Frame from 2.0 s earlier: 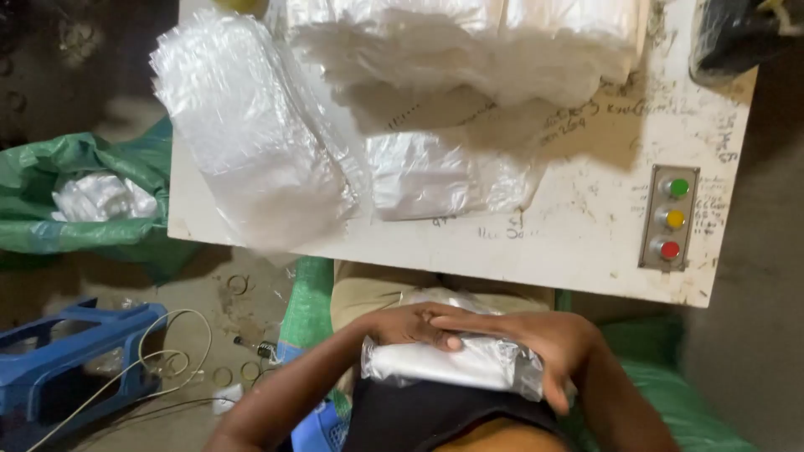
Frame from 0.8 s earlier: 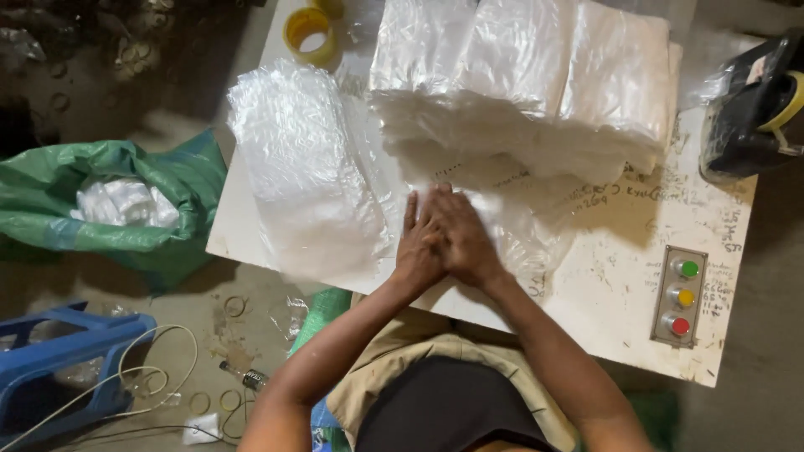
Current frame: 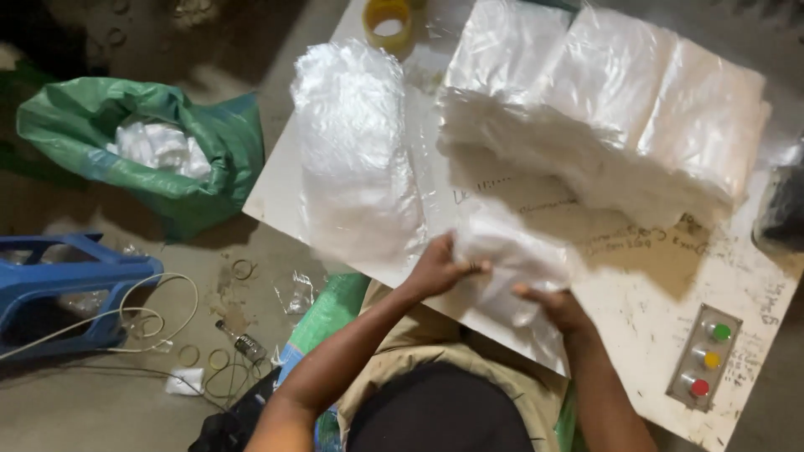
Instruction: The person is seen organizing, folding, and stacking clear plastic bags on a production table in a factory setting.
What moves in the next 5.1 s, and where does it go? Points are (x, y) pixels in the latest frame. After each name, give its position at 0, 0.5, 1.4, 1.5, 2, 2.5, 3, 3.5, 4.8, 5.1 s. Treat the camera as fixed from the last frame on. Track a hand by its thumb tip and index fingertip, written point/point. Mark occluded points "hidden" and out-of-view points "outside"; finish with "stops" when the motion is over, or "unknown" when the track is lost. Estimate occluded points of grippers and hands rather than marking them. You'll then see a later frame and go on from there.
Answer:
folded bundle of clear plastic bags: (509, 266) (507, 305) (598, 342) (642, 345) (606, 317) (531, 300) (567, 310) (542, 281) (544, 286) (549, 276)
flat packet of clear plastic bags: (502, 286) (496, 323) (586, 358) (625, 379) (592, 338) (572, 333) (555, 327) (548, 317) hidden hidden
single clear wrapping bag: hidden (361, 162) (535, 289) (541, 282) (527, 294) (521, 273) (516, 259) (511, 240) (544, 286) (562, 279)
left hand: (489, 269)/(479, 232) (370, 213)/(364, 220) (508, 263)/(506, 263) (515, 267)/(512, 265) (490, 271)/(513, 235) (476, 260)/(502, 239) (465, 249)/(486, 229) (502, 278)/(502, 271) (527, 318)/(544, 286) (515, 270)/(514, 240)
right hand: (513, 282)/(516, 271) (516, 319)/(509, 283) (592, 358)/(610, 309) (604, 343)/(622, 303) (570, 333)/(583, 302) (524, 319)/(524, 291) (562, 324)/(562, 295) (531, 293)/(541, 286) (620, 266)/(634, 249) (512, 259)/(530, 218)

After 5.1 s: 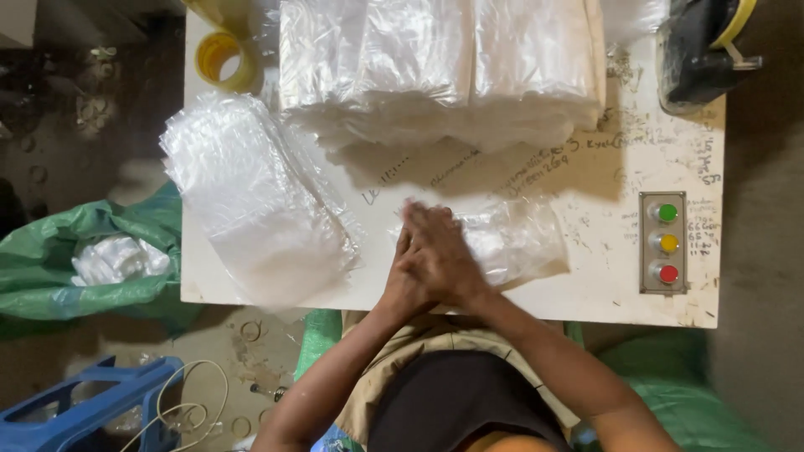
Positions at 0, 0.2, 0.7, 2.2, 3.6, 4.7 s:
folded bundle of clear plastic bags: (477, 245) (470, 248) (477, 287) (416, 253) (523, 213) (540, 16)
single clear wrapping bag: (490, 242) (482, 245) (478, 274) (416, 253) (523, 213) (540, 16)
left hand: (447, 252)/(436, 222) (459, 255)/(461, 221) (466, 267)/(459, 246) (418, 273)/(407, 261) (425, 258)/(426, 253) outside
right hand: (430, 248)/(435, 198) (437, 243)/(454, 185) (482, 266)/(482, 253) (758, 31)/(744, 43) (547, 223)/(545, 194) outside

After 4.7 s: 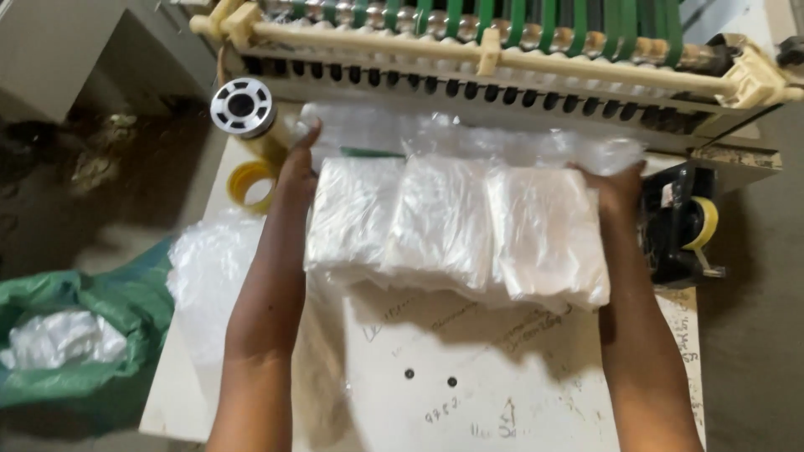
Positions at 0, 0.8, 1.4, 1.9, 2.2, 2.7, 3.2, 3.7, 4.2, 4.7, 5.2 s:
bundle of long clear plastic bags: (364, 129) (222, 309) (435, 421) (483, 431) (455, 411) (459, 375) (450, 440) outside (551, 449) (487, 451) (448, 448)
single clear wrapping bag: hidden hidden hidden hidden hidden hidden hidden (240, 345) (440, 407) (461, 405) (433, 402)
bundle of long clear plastic bags: (565, 148) (608, 326) (599, 395) stops
left hand: (322, 106)/(324, 128) (226, 323)/(187, 307) (383, 383)/(388, 390) (437, 417)/(439, 397) (408, 427)/(416, 421) (408, 396)/(385, 364) (409, 418)/(401, 385) (266, 402)/(265, 406) (400, 383)/(445, 387) (415, 387)/(412, 388) (419, 416)/(412, 408)
right hand: (575, 161)/(608, 169) (584, 407)/(574, 352) (537, 407)/(472, 398) (505, 421)/(489, 392) outside/(502, 405) (467, 416)/(465, 389) outside/(463, 425) outside/(453, 444) outside outside/(487, 451) outside/(455, 430)

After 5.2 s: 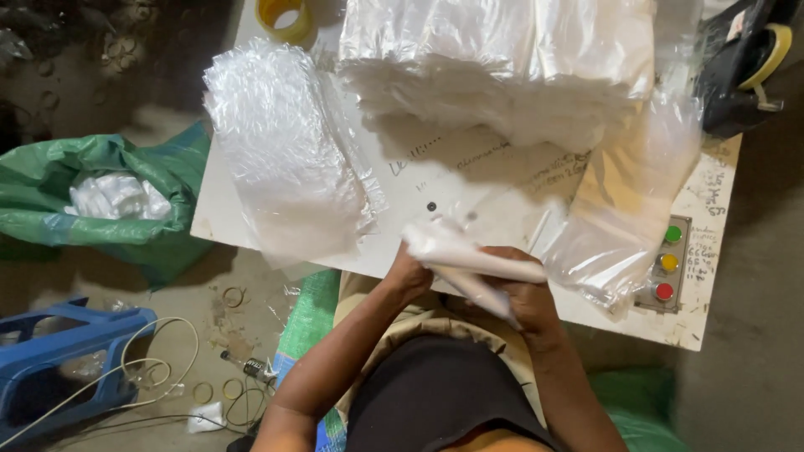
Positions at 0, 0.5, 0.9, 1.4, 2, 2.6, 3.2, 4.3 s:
bundle of long clear plastic bags: (471, 261) (477, 266) (506, 228) (507, 212) (473, 236) (471, 255) (460, 251) (474, 267)
single clear wrapping bag: (459, 239) (487, 235) (488, 195) (509, 210) (479, 240) (481, 259) (459, 251) (476, 255)
left hand: (444, 250)/(438, 242) (433, 243)/(451, 221) (461, 253)/(462, 254) (496, 285)/(498, 285) (517, 333)/(516, 326) (500, 286)/(496, 231) (468, 258)/(469, 219) (471, 260)/(482, 230)
right hand: (481, 270)/(479, 248) (484, 290)/(476, 255) (511, 243)/(510, 226) (518, 251)/(511, 237) (516, 227)/(489, 246) (546, 259)/(531, 247) (475, 260)/(473, 230) (511, 267)/(508, 246)

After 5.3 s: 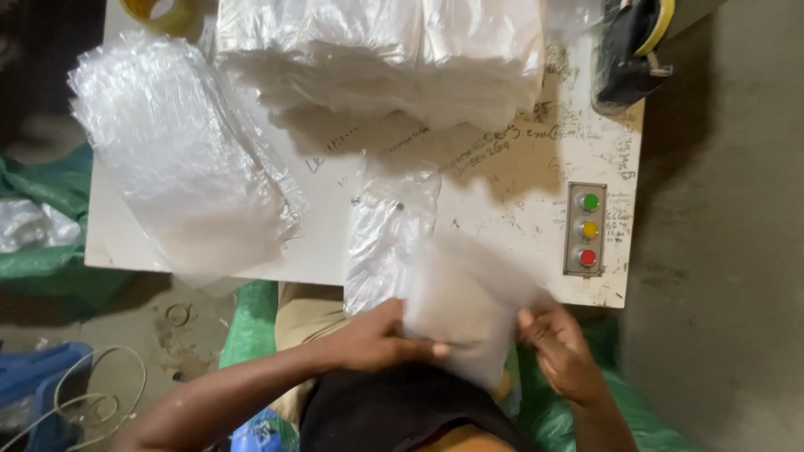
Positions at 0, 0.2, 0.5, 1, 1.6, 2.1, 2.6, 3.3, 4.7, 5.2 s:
bundle of long clear plastic bags: (383, 251) (383, 251) (391, 236) (403, 232) (406, 208) hidden hidden (387, 296) hidden (453, 275)
single clear wrapping bag: (389, 232) (389, 232) (395, 224) (406, 230) (406, 208) hidden hidden (387, 296) hidden (453, 275)
bundle of long clear plastic bags: (465, 308) (441, 359) (413, 358) (438, 318) (446, 253) (393, 228) (391, 223) (395, 269) (454, 261) (467, 240)
single clear wrapping bag: hidden hidden hidden hidden hidden hidden hidden hidden (418, 242) (399, 229)
left hand: (440, 344)/(453, 328) (409, 328)/(420, 340) (404, 291)/(412, 266) (394, 283)/(401, 244) (403, 256)/(382, 177) (376, 232)/(362, 192) (385, 222)/(343, 183) (327, 251)/(323, 240) (374, 239)/(371, 238) (366, 243)/(360, 241)
right hand: (515, 326)/(513, 290) (499, 361)/(450, 302) (454, 353)/(403, 343) (462, 321)/(459, 304) (460, 257)/(460, 227) (372, 227)/(371, 193) (418, 223)/(451, 193) (412, 282)/(406, 250) (455, 292)/(452, 254) (465, 264)/(474, 239)

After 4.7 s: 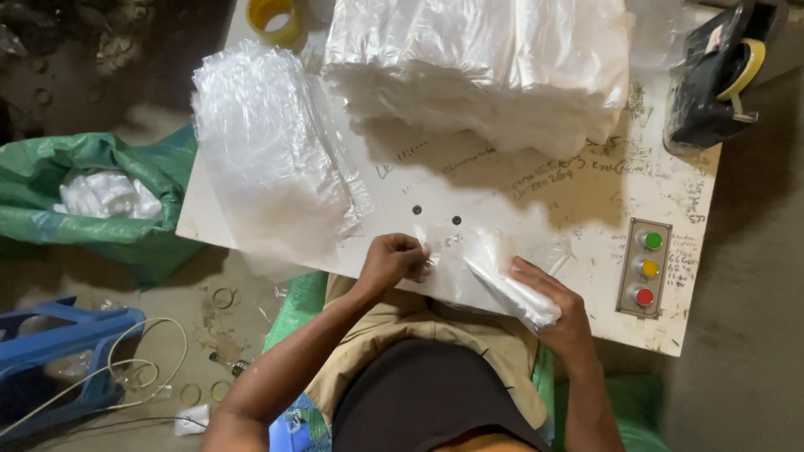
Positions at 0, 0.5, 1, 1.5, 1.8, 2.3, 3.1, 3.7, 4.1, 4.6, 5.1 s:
bundle of long clear plastic bags: (509, 279) (523, 262) (507, 269) (486, 281) (493, 251) (468, 268) (459, 222) (455, 256) (456, 249) (470, 290) (475, 306)
single clear wrapping bag: (471, 257) (455, 242) (479, 243) (491, 240) (447, 190) (452, 256) (469, 228) (462, 256) (459, 249) (472, 277) (475, 306)
left hand: (429, 248)/(426, 248) (422, 251)/(415, 249) (429, 262)/(424, 262) (430, 255)/(454, 239) (447, 266)/(443, 266) (480, 291)/(479, 291) (515, 318)/(513, 320) (493, 283)/(497, 243) (459, 252)/(468, 224) (463, 248)/(459, 232) (484, 281)/(467, 265)
right hand: (505, 310)/(506, 273) (517, 285)/(528, 262) (503, 291)/(497, 272) (469, 299)/(470, 268) (491, 284)/(490, 268) (473, 270)/(492, 265) (488, 250)/(496, 229) (565, 258)/(567, 232) (462, 260)/(469, 222) (482, 258)/(476, 245) (490, 274)/(498, 269)

